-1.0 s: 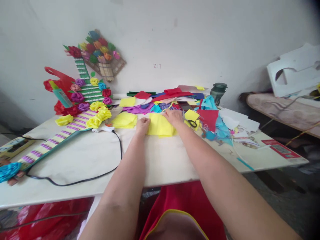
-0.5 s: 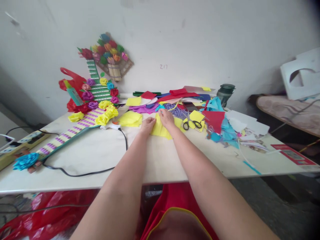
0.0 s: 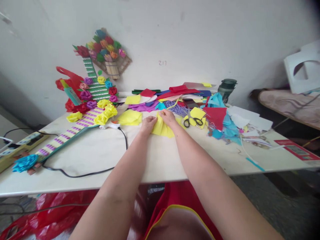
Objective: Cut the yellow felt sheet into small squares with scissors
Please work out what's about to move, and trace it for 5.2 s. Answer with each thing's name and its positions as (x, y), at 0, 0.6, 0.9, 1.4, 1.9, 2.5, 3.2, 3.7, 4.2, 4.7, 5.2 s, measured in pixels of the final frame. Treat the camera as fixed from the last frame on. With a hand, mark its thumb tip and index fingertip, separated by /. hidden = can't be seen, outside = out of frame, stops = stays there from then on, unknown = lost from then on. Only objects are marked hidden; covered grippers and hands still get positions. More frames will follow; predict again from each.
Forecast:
left hand: (159, 118)/(157, 121) (156, 118)/(154, 123) (156, 120)/(154, 124) (154, 124)/(156, 117) (152, 124)/(154, 119) (151, 125)/(153, 121) (149, 124)/(152, 121) (149, 124)/(151, 120) (155, 121)/(154, 123) (154, 120)/(152, 122) (153, 119)/(151, 121)
right hand: (159, 112)/(159, 115) (161, 110)/(160, 114) (162, 109)/(162, 114) (164, 109)/(163, 113) (165, 108)/(165, 113) (165, 108)/(166, 114) (165, 108)/(168, 114) (165, 108)/(168, 114) (166, 107)/(168, 113) (164, 108)/(165, 113) (167, 111)/(166, 113)

